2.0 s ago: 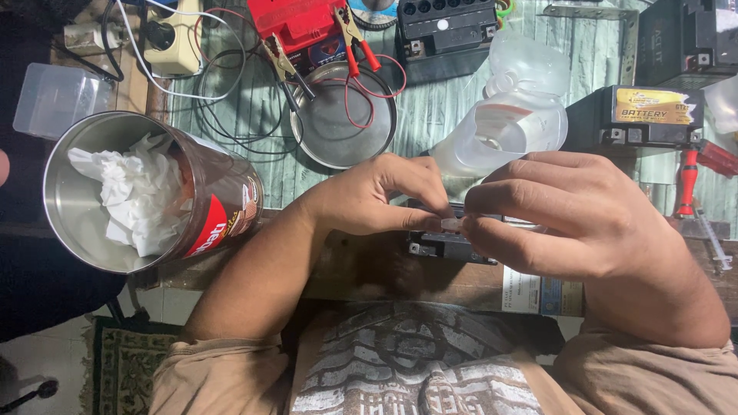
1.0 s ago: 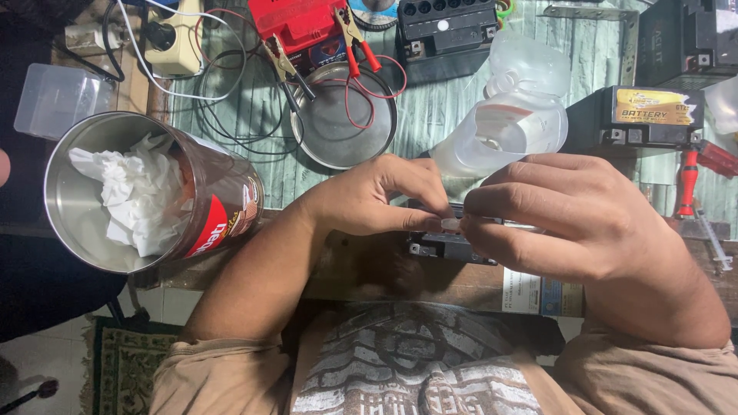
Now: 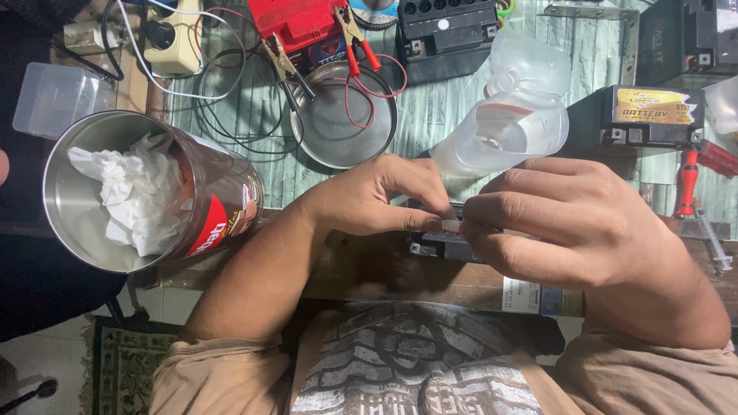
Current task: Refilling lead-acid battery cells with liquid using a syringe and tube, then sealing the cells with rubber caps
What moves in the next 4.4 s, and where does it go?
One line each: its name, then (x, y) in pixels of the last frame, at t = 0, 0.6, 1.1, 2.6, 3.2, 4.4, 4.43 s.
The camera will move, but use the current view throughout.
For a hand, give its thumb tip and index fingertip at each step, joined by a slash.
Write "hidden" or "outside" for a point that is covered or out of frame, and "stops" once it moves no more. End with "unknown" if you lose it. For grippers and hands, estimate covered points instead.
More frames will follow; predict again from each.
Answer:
clear plastic syringe with white plunger: (450, 225) (449, 225) (448, 225) (666, 124) (546, 82) (542, 86) (542, 86)
left hand: (439, 228)/(451, 223) (438, 226)/(452, 223) (438, 226)/(450, 225) (635, 131)/(677, 100) (570, 102)/(571, 72) (554, 104)/(544, 96) (554, 104)/(545, 96)
right hand: (468, 228)/(491, 233) (470, 230)/(484, 231) (468, 232)/(476, 230) (678, 127)/(729, 148) (575, 74)/(582, 72) (565, 79)/(582, 89) (565, 80)/(584, 90)

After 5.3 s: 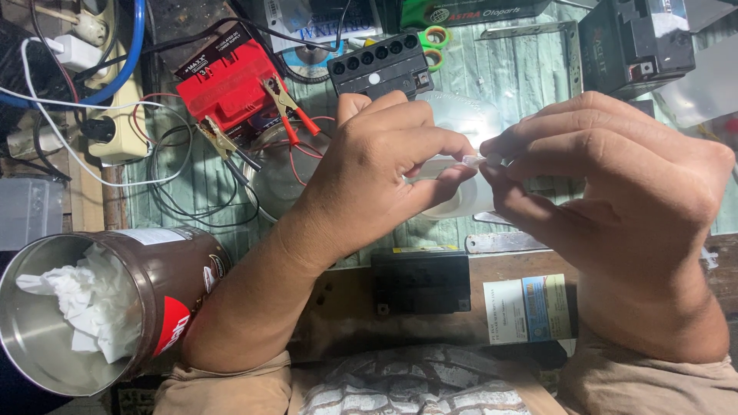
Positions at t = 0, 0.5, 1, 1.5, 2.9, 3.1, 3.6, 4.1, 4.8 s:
clear plastic syringe with white plunger: (464, 163) (465, 162) (466, 164) (466, 164) (467, 165) (467, 165) (468, 168) (472, 174) (523, 399)
left hand: (478, 168)/(471, 166) (478, 170)/(473, 169) (473, 172)/(468, 170) (470, 172)/(468, 169) (468, 173)/(466, 170) (468, 173)/(466, 170) (468, 179)/(464, 172) (477, 182)/(469, 172) (480, 321)/(484, 342)
right hand: (476, 168)/(510, 169) (482, 168)/(514, 165) (481, 165)/(514, 169) (481, 170)/(523, 172) (510, 174)/(529, 196) (508, 173)/(531, 198) (511, 169)/(558, 210) (515, 176)/(563, 171) outside

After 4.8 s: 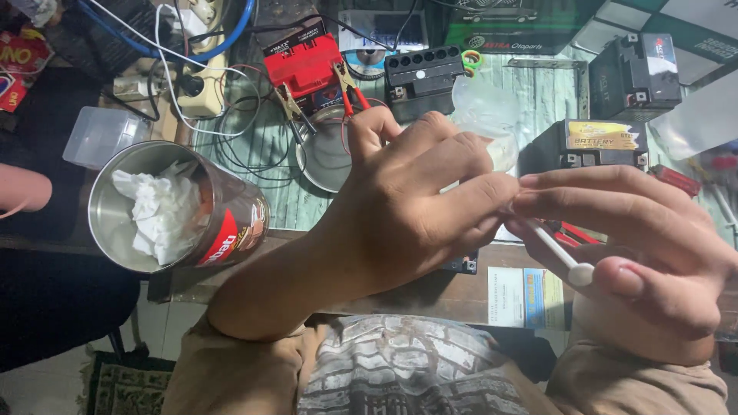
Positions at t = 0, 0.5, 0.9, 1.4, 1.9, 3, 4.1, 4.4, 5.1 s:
clear plastic syringe with white plunger: (525, 221) (469, 229) (449, 220) (442, 224) (446, 224) (446, 230) (441, 231) stops
left hand: (498, 182)/(500, 194) (467, 240)/(473, 217) (437, 240)/(448, 222) (436, 237)/(441, 222) (434, 239)/(442, 227) (436, 242)/(447, 230) (433, 241)/(443, 230) stops
right hand: (565, 255)/(601, 264) (493, 238)/(562, 222) (455, 233)/(463, 222) (452, 232)/(460, 219) (467, 233)/(478, 195) (478, 235)/(469, 227) (470, 239)/(462, 227) (465, 237)/(464, 231) (468, 237)/(454, 232)

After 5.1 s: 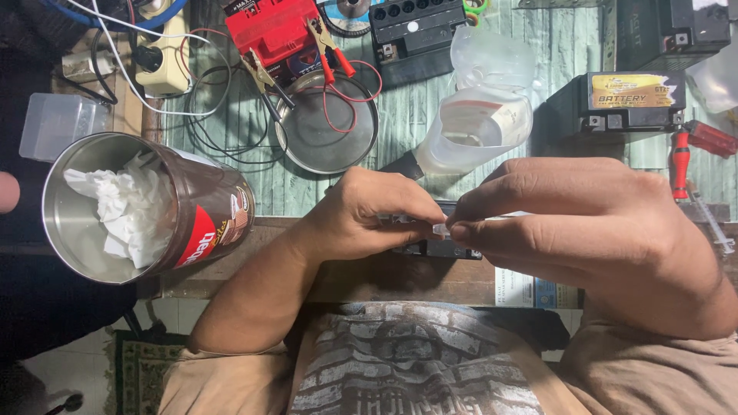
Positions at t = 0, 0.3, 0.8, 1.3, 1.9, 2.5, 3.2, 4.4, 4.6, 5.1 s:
clear plastic syringe with white plunger: (441, 229) (440, 229) (437, 230) (436, 230) (437, 231) (437, 232) (436, 233) (549, 235) (628, 226) (514, 87)
left hand: (433, 234)/(442, 220) (431, 234)/(441, 220) (430, 231)/(439, 220) (429, 232)/(438, 222) (431, 234)/(439, 222) (431, 234)/(440, 223) (433, 237)/(440, 225) (528, 254)/(561, 217) (604, 224)/(646, 205) (526, 105)/(517, 41)
right hand: (476, 243)/(458, 236) (472, 242)/(459, 237) (476, 245)/(454, 237) (475, 247)/(457, 245) (478, 251)/(449, 240) (472, 250)/(440, 235) (463, 245)/(445, 230) (589, 286)/(583, 261) (672, 268)/(667, 222) (532, 95)/(547, 84)

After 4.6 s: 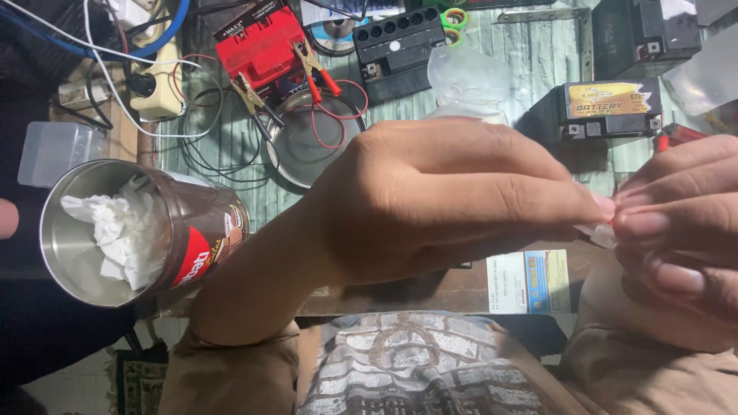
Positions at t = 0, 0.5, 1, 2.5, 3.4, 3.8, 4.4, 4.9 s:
clear plastic syringe with white plunger: (597, 234) (484, 105) (470, 91) (481, 94) (483, 95) stops
left hand: (559, 238)/(596, 219) (497, 121)/(482, 64) (484, 103)/(471, 71) (491, 106)/(461, 84) (482, 109)/(457, 86) (482, 109)/(459, 85) (482, 109)/(456, 88) (479, 109)/(454, 90)
right hand: (648, 272)/(641, 227) (502, 112)/(514, 101) (493, 83)/(493, 97) (498, 85)/(504, 88) (500, 93)/(515, 92) (509, 90)/(524, 86) (515, 88)/(529, 85) (522, 87)/(540, 84)

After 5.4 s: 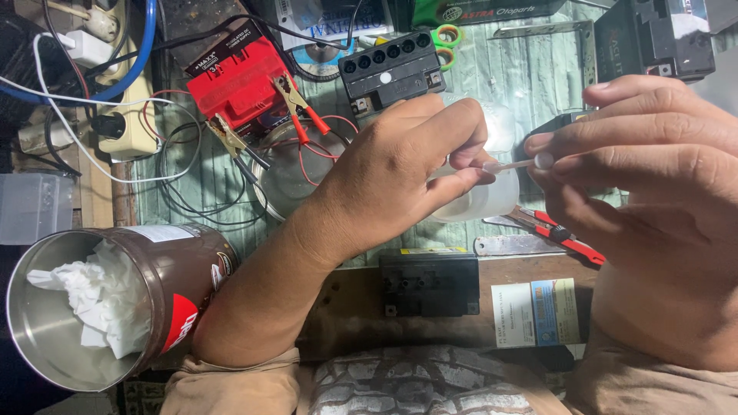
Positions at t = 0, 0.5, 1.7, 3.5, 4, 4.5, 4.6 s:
clear plastic syringe with white plunger: (490, 167) (490, 167) (491, 171) (481, 328) (474, 322) (465, 321) (464, 321)
left hand: (481, 171)/(454, 161) (482, 171)/(454, 161) (486, 174)/(460, 161) (464, 332)/(483, 311) (458, 330)/(476, 313) (455, 323)/(466, 303) (455, 323)/(466, 302)
right hand: (531, 161)/(568, 171) (537, 149)/(567, 180) (549, 156)/(574, 190) (579, 411)/(555, 361) unknown

